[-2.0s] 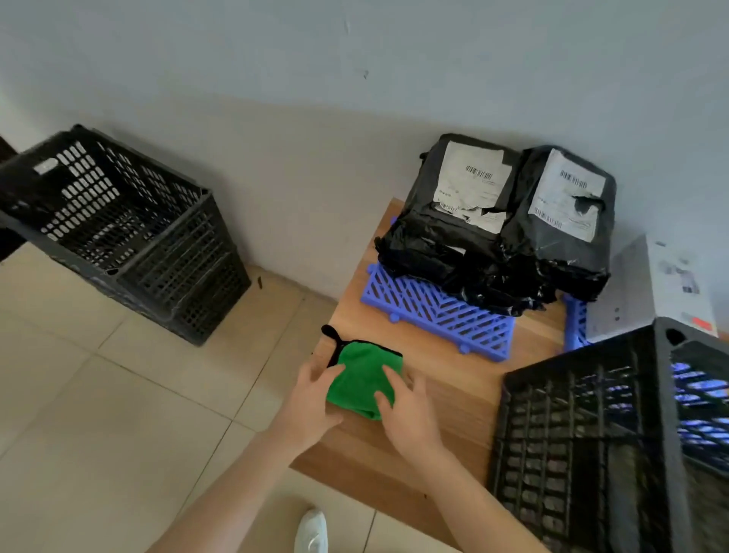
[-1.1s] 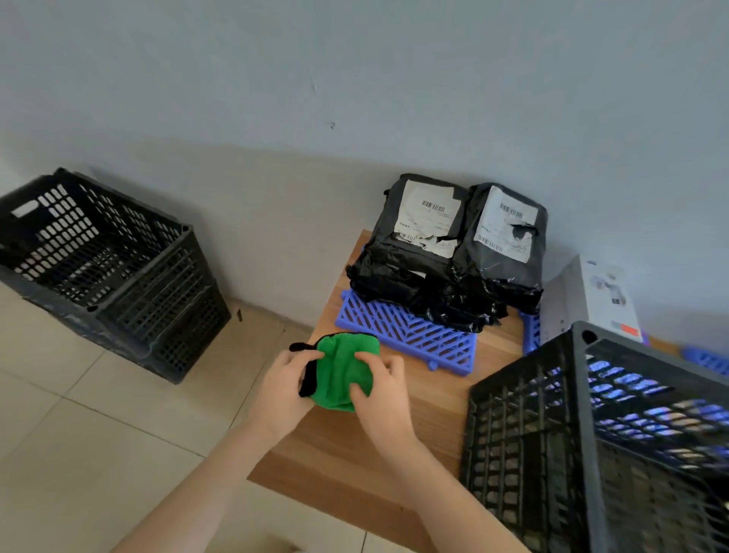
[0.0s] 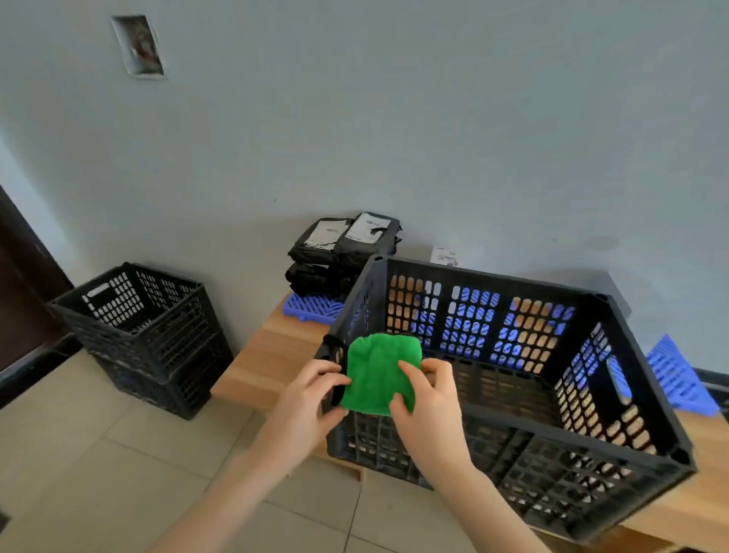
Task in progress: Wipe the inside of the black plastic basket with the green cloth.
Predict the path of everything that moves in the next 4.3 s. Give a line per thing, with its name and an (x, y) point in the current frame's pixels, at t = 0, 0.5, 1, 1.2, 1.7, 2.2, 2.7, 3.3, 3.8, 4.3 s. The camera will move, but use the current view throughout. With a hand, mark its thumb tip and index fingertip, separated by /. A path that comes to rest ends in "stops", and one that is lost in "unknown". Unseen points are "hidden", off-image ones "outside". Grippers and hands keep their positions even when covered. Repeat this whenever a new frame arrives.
green cloth with black trim: (380, 372) (355, 373) (352, 378) (361, 387) (354, 380) (497, 423) (595, 448) (358, 382) (475, 414) (560, 442)
left hand: (346, 415)/(351, 384) (336, 367)/(339, 333) (334, 373)/(341, 348) (338, 390)/(339, 353) (331, 374)/(345, 346) (359, 397)/(352, 357) (358, 405)/(354, 354) (336, 401)/(328, 343) (331, 413)/(346, 353) (340, 408)/(349, 352)
right hand: (398, 394)/(403, 362) (356, 374)/(357, 339) (345, 379)/(347, 368) (348, 366)/(350, 366) (340, 381)/(357, 356) (497, 427)/(499, 398) (582, 447)/(584, 423) (331, 377)/(345, 359) (474, 420)/(476, 390) (553, 443)/(554, 410)

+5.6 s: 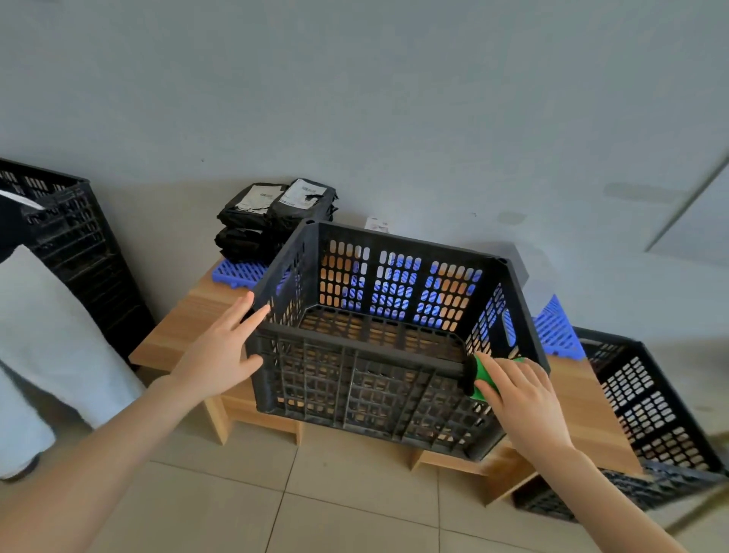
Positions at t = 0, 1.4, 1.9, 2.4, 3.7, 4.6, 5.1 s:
green cloth with black trim: (487, 376) (249, 305) (262, 294) (264, 284) (279, 269) (264, 295) (306, 235)
left hand: (260, 352)/(263, 299) (236, 324)/(220, 271) (260, 323)/(221, 282) (259, 307)/(228, 281) (269, 306)/(217, 282) (281, 317)/(240, 281) (279, 313)/(263, 268)
right hand: (483, 381)/(485, 356) (245, 307)/(230, 291) (259, 295)/(234, 287) (268, 297)/(240, 284) (276, 267)/(256, 257) (263, 297)/(242, 290) (303, 230)/(289, 214)

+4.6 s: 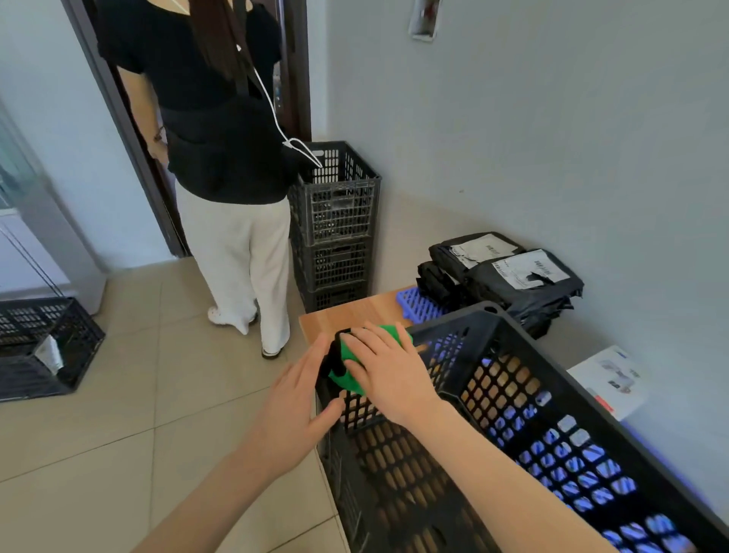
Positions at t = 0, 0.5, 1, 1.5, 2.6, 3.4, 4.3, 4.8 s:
green cloth with black trim: (358, 358) (472, 323) (535, 365) (611, 434) (666, 489) (553, 373) (656, 480) outside
left hand: (341, 397)/(326, 332) (345, 390)/(361, 334) (452, 362)/(467, 323) (474, 349)/(495, 314) (477, 352)/(496, 314) (482, 346)/(497, 291) (476, 352)/(498, 300) (484, 354)/(497, 300)
right hand: (350, 360)/(346, 337) (471, 315)/(470, 288) (540, 362)/(551, 348) (610, 438)/(640, 414) (653, 494)/(682, 471) (540, 364)/(559, 346) (644, 498)/(672, 467) outside

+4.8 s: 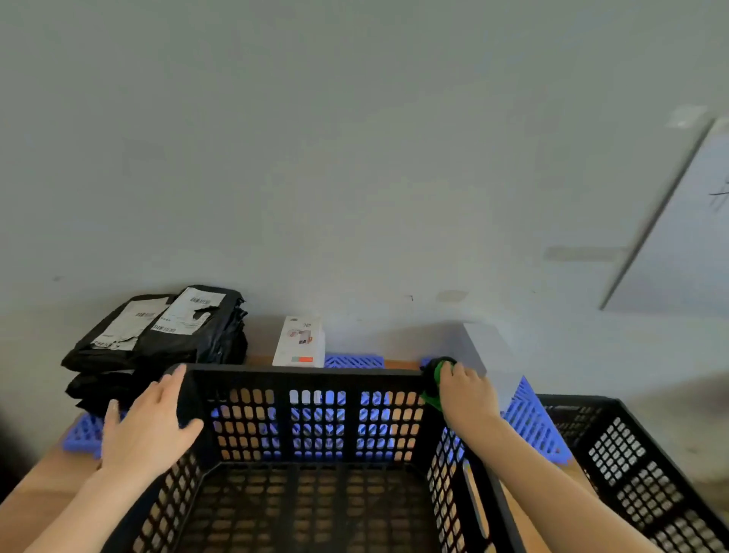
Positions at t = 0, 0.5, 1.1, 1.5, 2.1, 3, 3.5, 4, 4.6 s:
green cloth with black trim: (437, 383) (464, 414) outside outside (464, 425) outside (472, 442) (471, 448) outside
left hand: (199, 412)/(172, 360) (415, 426)/(428, 373) (422, 446)/(433, 387) (416, 443)/(431, 388) (412, 429)/(420, 370) (409, 435)/(420, 371) (410, 435)/(420, 372) (410, 438)/(419, 370) (403, 434)/(422, 373)
right hand: (452, 385)/(447, 366) (480, 421)/(477, 386) outside/(511, 552) outside (474, 435)/(484, 396) outside (484, 451)/(490, 413) (478, 443)/(487, 414) outside

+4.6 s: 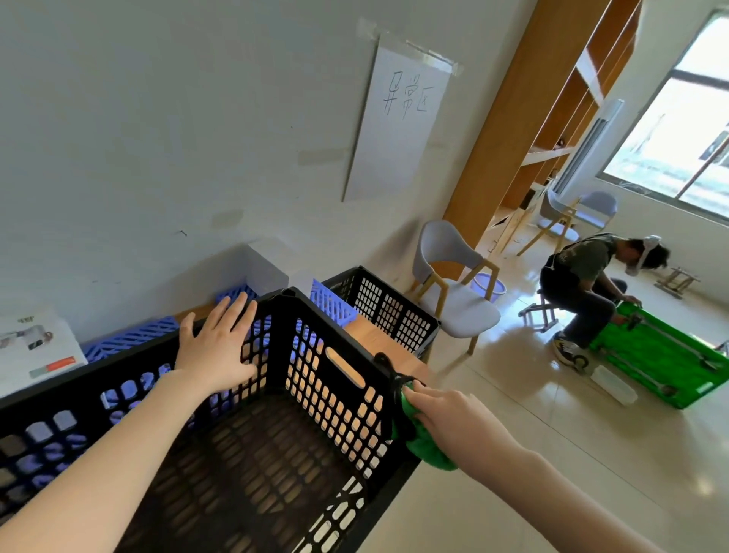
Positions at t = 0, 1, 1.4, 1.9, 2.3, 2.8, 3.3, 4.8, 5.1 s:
green cloth with black trim: (416, 424) (115, 440) outside outside outside outside outside outside outside
left hand: (257, 359)/(250, 296) outside outside outside outside outside outside outside outside
right hand: (416, 416)/(397, 385) (99, 414)/(53, 415) outside outside outside outside outside outside outside

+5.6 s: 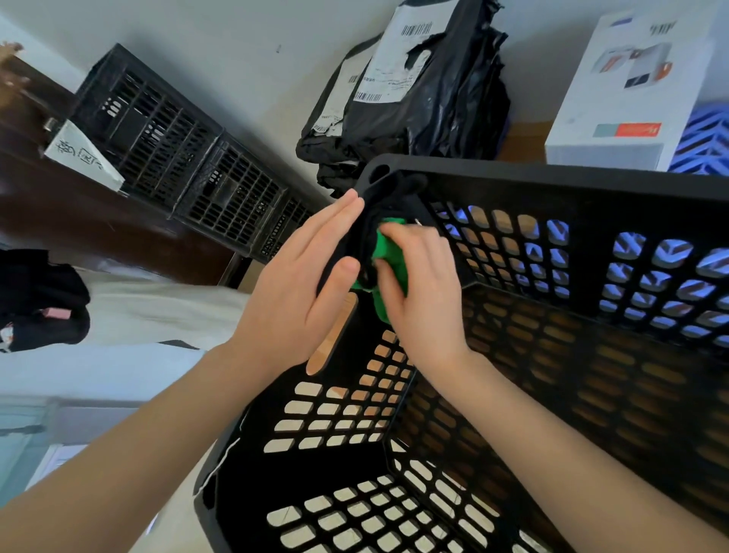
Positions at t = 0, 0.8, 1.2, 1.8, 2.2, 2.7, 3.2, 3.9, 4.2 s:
green cloth with black trim: (387, 257) (436, 326) (376, 284) (393, 327) (351, 391) (343, 377) (358, 359) (379, 345) (401, 365)
right hand: (383, 262)/(386, 223) (431, 318)/(433, 287) (370, 291)/(371, 251) (387, 314)/(387, 282) (352, 399)/(343, 365) (343, 388)/(334, 359) (356, 365)/(352, 334) (375, 358)/(370, 331) (399, 362)/(394, 336)

